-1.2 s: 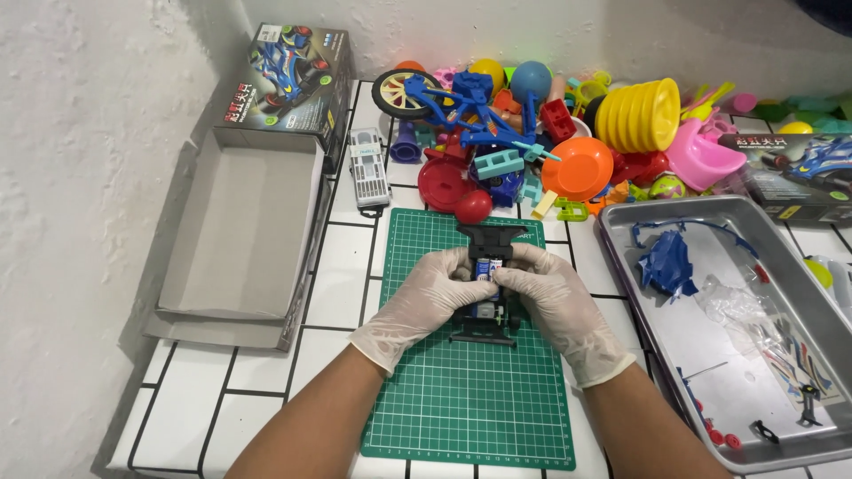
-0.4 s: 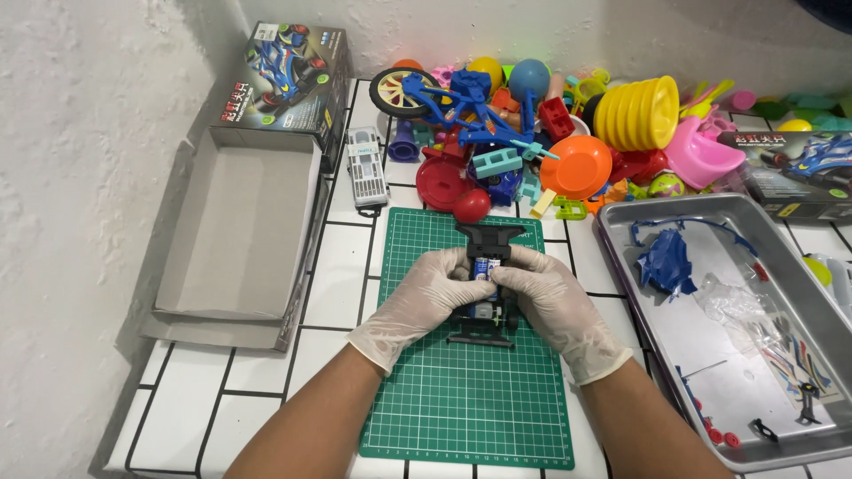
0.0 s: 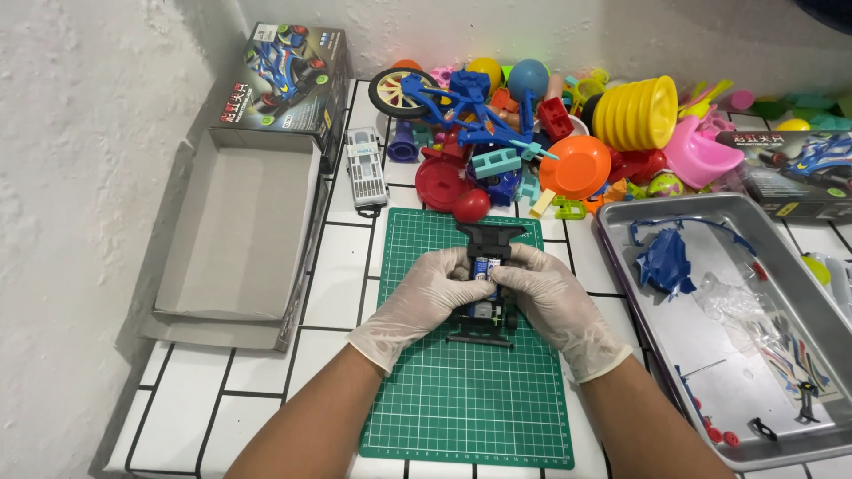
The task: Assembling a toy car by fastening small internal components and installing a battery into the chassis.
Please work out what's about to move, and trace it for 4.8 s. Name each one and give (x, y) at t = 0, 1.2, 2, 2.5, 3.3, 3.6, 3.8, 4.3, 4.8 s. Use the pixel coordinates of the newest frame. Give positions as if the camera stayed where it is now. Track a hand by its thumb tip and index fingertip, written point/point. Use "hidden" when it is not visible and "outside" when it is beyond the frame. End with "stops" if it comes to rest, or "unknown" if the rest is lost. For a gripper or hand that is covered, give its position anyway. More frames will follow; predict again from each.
left hand: (508, 289)/(494, 280) (503, 290)/(490, 282) (508, 290)/(494, 283) (502, 288)/(489, 282) (502, 281)/(490, 272) (505, 280)/(490, 271) (507, 279)/(492, 271) (491, 269)/(479, 274) (490, 267)/(479, 271)
right hand: (477, 270)/(477, 249) (476, 272)/(473, 248) (476, 271)/(473, 248) (476, 267)/(476, 247) (487, 266)/(510, 242) (486, 267)/(492, 232) (486, 268)/(488, 238) (485, 271)/(487, 247) (488, 265)/(494, 250)

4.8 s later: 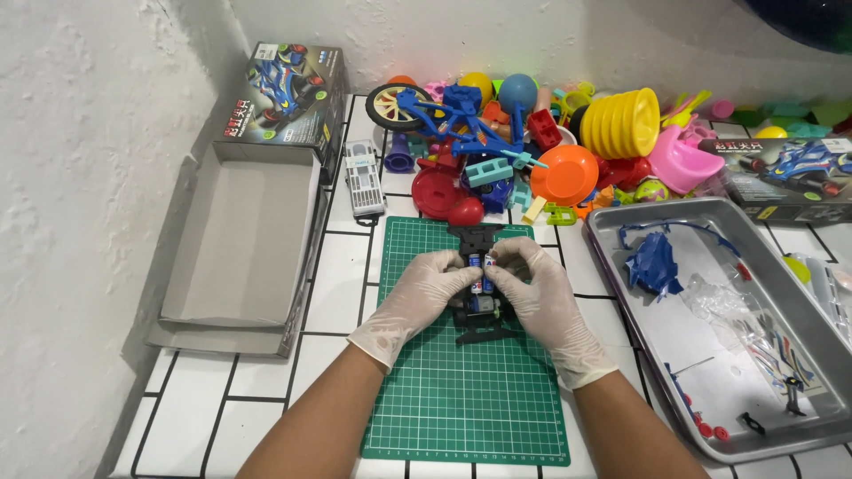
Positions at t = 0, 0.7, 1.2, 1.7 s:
blue and white AA battery: (489, 271) (531, 256) hidden hidden
right hand: (484, 270)/(489, 255) (534, 253)/(524, 228) (468, 289)/(478, 277) (479, 280)/(483, 276)

